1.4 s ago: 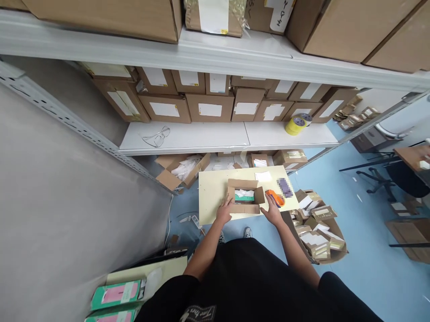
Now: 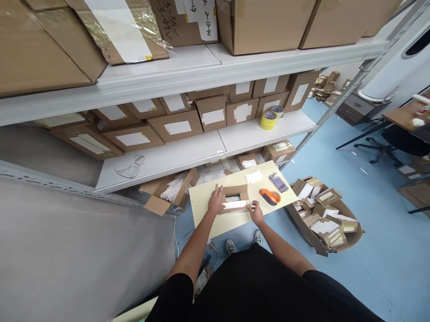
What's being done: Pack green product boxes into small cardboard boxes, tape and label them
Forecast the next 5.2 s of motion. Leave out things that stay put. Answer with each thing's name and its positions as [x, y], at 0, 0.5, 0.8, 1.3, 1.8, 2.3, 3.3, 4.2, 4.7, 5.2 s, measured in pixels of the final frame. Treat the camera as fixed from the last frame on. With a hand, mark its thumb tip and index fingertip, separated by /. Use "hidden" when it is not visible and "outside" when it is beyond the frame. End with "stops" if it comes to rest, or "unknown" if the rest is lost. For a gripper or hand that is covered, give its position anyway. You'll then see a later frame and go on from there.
small cardboard box: [234, 199] [235, 202] [240, 200] [246, 195] [250, 195] [249, 196] [257, 196] stops
orange and blue tape dispenser: [270, 196] [270, 196] [270, 196] [269, 195] [275, 187] [259, 189] [259, 192] [269, 184] [259, 191] [258, 192]
left hand: [226, 207]/[222, 186] [225, 211]/[228, 202] [234, 215]/[236, 202] [246, 212]/[241, 200] [249, 212]/[244, 200] [252, 212]/[246, 200] [256, 181]/[256, 184] [241, 182]/[241, 182] [231, 201]/[231, 201] [238, 199]/[238, 201]
right hand: [247, 206]/[251, 201] [249, 202]/[255, 199] [257, 197]/[262, 195] [268, 201]/[267, 197] [276, 191]/[274, 189] [261, 194]/[258, 190] [262, 197]/[258, 193] [271, 185]/[272, 186] [259, 192]/[260, 190] [257, 194]/[260, 191]

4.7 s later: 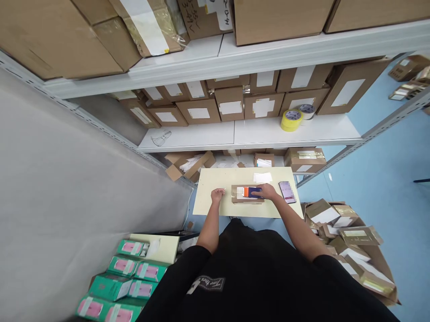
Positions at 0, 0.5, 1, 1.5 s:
orange and blue tape dispenser: [253, 192] [252, 192] [251, 191] [281, 190]
left hand: [224, 190]/[225, 191] [233, 192]/[233, 194] [235, 190]/[235, 193] [235, 190]/[236, 192]
right hand: [251, 193]/[256, 192] [250, 194]/[256, 193] [248, 191]/[254, 190] [279, 190]/[285, 189]

